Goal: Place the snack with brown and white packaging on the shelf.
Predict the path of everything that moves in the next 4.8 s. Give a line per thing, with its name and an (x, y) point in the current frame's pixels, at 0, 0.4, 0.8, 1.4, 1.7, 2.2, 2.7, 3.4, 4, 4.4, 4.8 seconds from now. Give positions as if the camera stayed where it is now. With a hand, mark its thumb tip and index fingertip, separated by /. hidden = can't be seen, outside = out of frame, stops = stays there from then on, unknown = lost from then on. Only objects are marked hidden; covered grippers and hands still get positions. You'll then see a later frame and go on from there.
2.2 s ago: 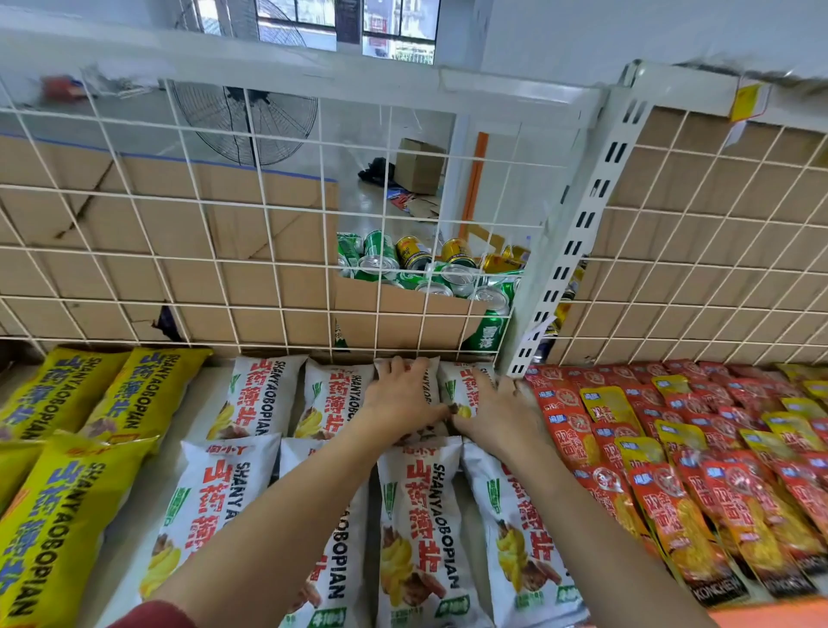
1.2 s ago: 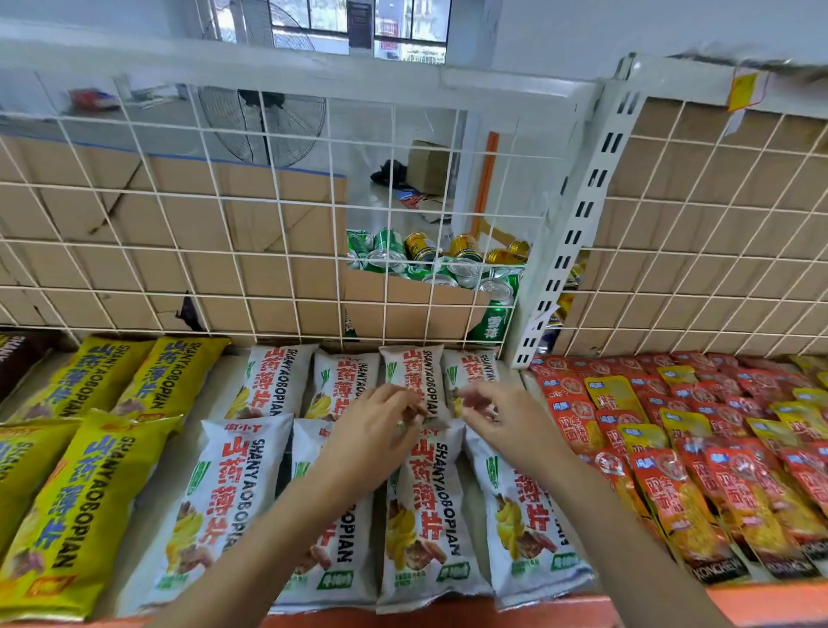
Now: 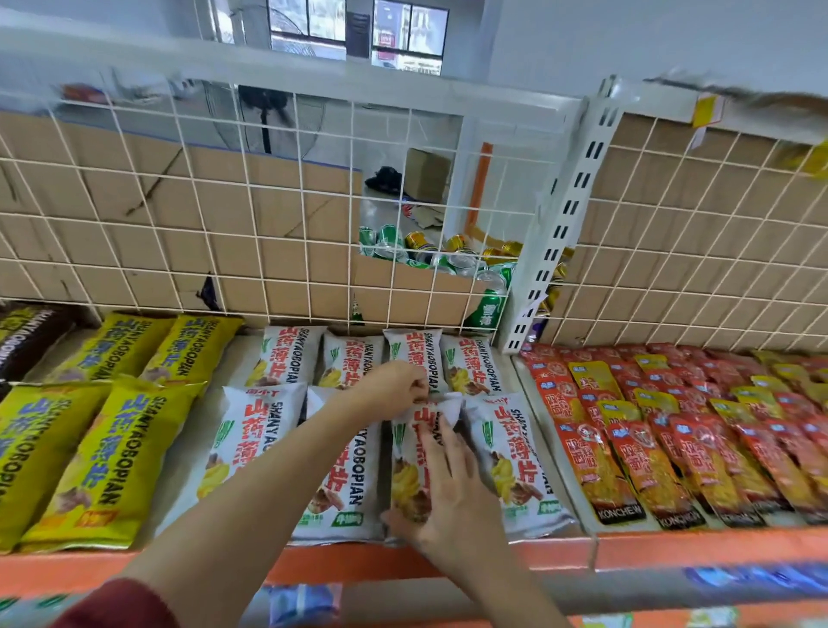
white yam chip bag: (514, 464) (514, 464) (514, 464) (514, 464) (512, 462) (508, 462) (505, 460) (499, 449) (506, 460) stops
left hand: (416, 386)/(415, 397) (424, 377)/(424, 387) (420, 374)/(424, 375) (441, 401)/(448, 375) (472, 386)/(483, 370) (485, 386)/(483, 393) (484, 382)/(473, 394) (482, 380)/(486, 382) (476, 376)/(486, 362) (482, 468)/(467, 399) (470, 457)/(454, 397)
right hand: (372, 507)/(422, 416) (375, 507)/(426, 428) (376, 506)/(432, 417) (396, 502)/(443, 420) (488, 474)/(519, 414) (479, 477)/(523, 417) (472, 489)/(525, 423) (454, 508)/(519, 433) (500, 480)/(533, 415) (487, 438)/(515, 387) (485, 449)/(508, 394)

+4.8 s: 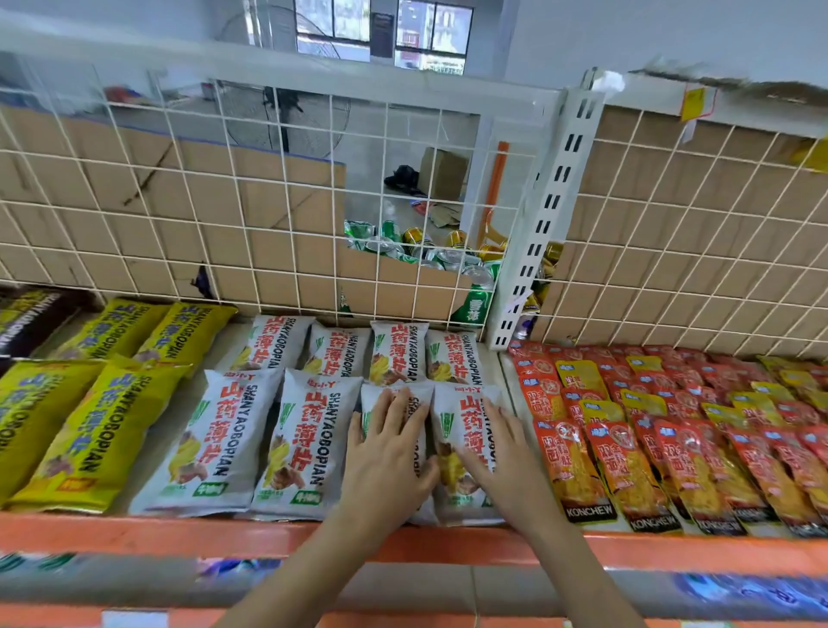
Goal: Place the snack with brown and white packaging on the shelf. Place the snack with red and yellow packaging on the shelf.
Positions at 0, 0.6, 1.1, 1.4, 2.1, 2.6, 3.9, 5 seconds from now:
left hand: (437, 448)/(426, 388) (445, 489)/(418, 426) (439, 496)/(414, 424) (416, 480)/(409, 425) (429, 473)/(438, 421) (486, 374)/(485, 382) (435, 371)/(437, 342) (371, 534)/(335, 484)
right hand: (453, 440)/(482, 388) (440, 488)/(483, 395) (438, 517)/(476, 402) (466, 462)/(491, 398) (481, 450)/(493, 408) (505, 491)/(499, 474) (509, 463)/(520, 423) (616, 502)/(581, 441)

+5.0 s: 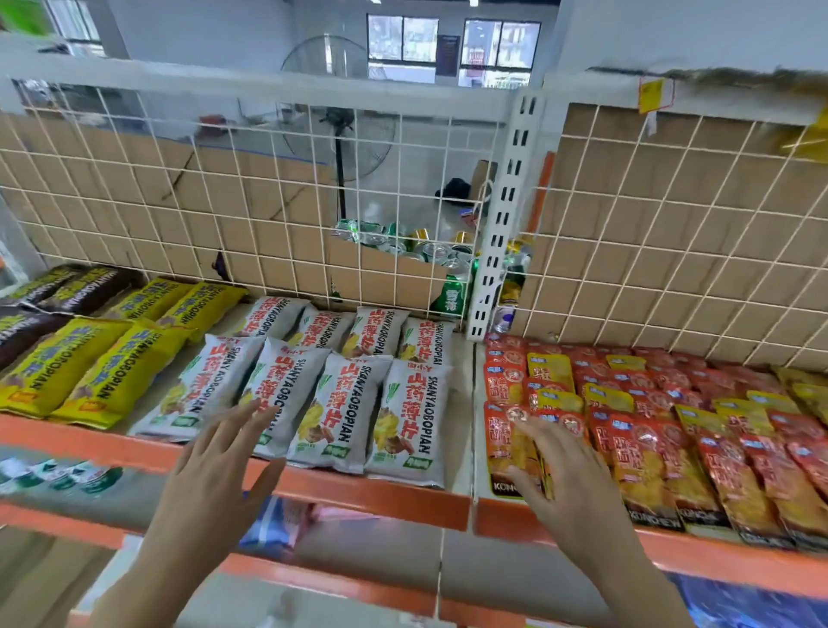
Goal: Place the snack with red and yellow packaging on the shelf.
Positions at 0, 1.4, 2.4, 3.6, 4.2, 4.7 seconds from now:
yellow Konchew snack packet: (559, 404) (559, 404) (546, 402) (628, 413) (814, 505) outside
yellow Konchew snack packet: (608, 400) (608, 400) (609, 396) (793, 438) outside outside
left hand: (285, 458)/(275, 423) (562, 401)/(553, 371) (546, 384)/(549, 383) (579, 363)/(597, 367) (740, 444)/(770, 451) outside
right hand: (511, 465)/(508, 416) (720, 428)/(703, 394) (617, 387)/(619, 388) (797, 402)/(808, 404) outside outside

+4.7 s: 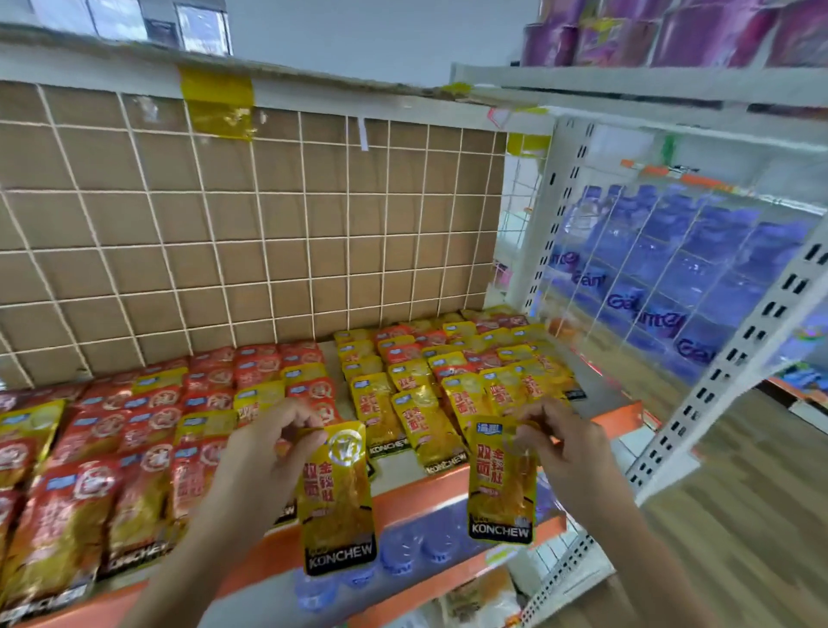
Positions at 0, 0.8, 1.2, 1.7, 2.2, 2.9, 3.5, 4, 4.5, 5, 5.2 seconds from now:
yellow Konchew snack packet: (336, 499) (384, 426) (390, 427) (396, 431) stops
yellow Konchew snack packet: (502, 479) (473, 401) (442, 422) stops
red and yellow Konchew snack packet: hidden hidden hidden hidden hidden (459, 363) (464, 356) (469, 334) (451, 353) (408, 481) (389, 549)
red and yellow Konchew snack packet: hidden hidden (486, 362) (486, 362) (486, 362) (484, 362) (490, 344) (497, 311) (547, 340) (554, 391) (536, 412)
left hand: (321, 437)/(322, 440) (366, 382)/(370, 383) (373, 387)/(373, 389) (377, 392)/(374, 395) (445, 357)/(443, 354) (458, 363)/(453, 356) (456, 343)/(463, 342) (457, 304)/(468, 301) (425, 313)/(446, 307) (362, 429)/(400, 404) (343, 482)/(361, 459)
right hand: (516, 429)/(518, 432) (478, 366)/(480, 362) (435, 377)/(435, 376) (433, 376)/(430, 370) (504, 348)/(496, 344) (484, 362)/(477, 346) (491, 329)/(488, 328) (508, 293)/(508, 293) (548, 307)/(545, 303) (535, 351)/(538, 350) (510, 373)/(519, 369)

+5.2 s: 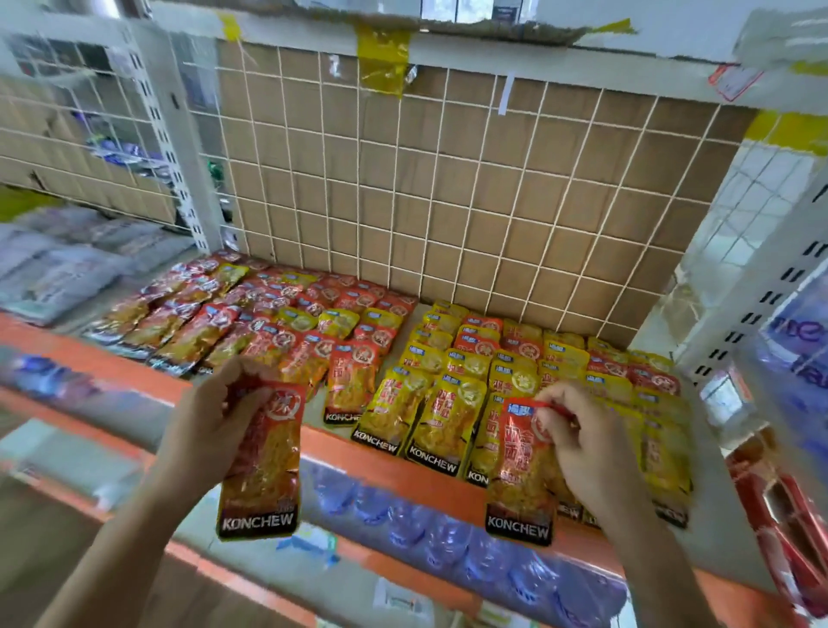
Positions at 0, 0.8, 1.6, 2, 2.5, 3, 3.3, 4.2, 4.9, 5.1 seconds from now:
red and yellow Konchew snack packet: (263, 460) outside outside (31, 280) (74, 298) (70, 296) (77, 294) stops
red and yellow Konchew snack packet: (524, 470) (265, 401) (182, 330) (176, 311) (156, 330) stops
yellow Konchew snack packet: (229, 274) (229, 274) (229, 274) (229, 274) (229, 274) (229, 274) (229, 274) (236, 281) (215, 243) (196, 230)
yellow Konchew snack packet: (300, 277) (300, 277) (300, 277) (300, 277) (300, 277) (300, 277) (300, 277) (296, 280) (277, 246) (257, 239)
left hand: (272, 389)/(282, 377) (18, 344)/(13, 338) (49, 291)/(40, 281) (87, 262)/(78, 258) (140, 284)/(141, 281) (146, 287)/(151, 277) (169, 264)/(182, 253) (230, 265)/(239, 259) (221, 219)/(214, 214) (202, 205)/(196, 201)
right hand: (536, 413)/(530, 409) (291, 348)/(271, 345) (211, 291)/(188, 286) (205, 277)/(194, 271) (174, 287)/(174, 285) (171, 289)/(183, 279) (214, 276)/(231, 262) (304, 273)/(308, 272) (296, 222)/(297, 222) (278, 213)/(278, 211)

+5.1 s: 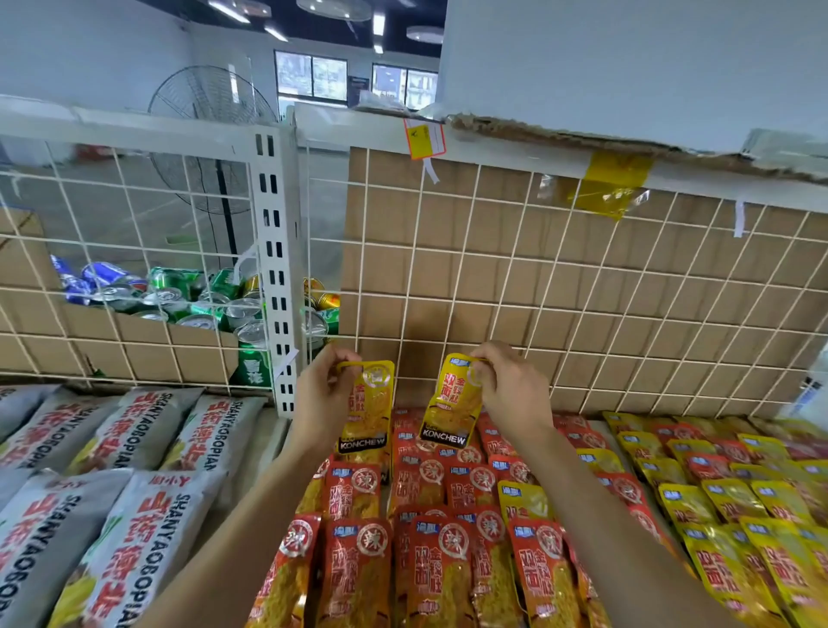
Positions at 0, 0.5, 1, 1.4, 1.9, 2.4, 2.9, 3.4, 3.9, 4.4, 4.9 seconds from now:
yellow Konchew snack packet: (365, 407) (307, 491) (300, 559) (425, 604) outside outside outside outside outside outside outside
yellow Konchew snack packet: (453, 400) (502, 516) outside outside outside outside outside outside outside outside outside
left hand: (353, 365)/(362, 365) (310, 421)/(311, 421) (307, 473)/(309, 478) (421, 503)/(444, 507) (712, 610)/outside (791, 562)/outside (808, 489)/outside outside outside outside outside/(818, 448)
right hand: (478, 362)/(472, 357) (528, 456)/(516, 447) (631, 576)/(612, 563) outside outside outside outside outside outside outside outside

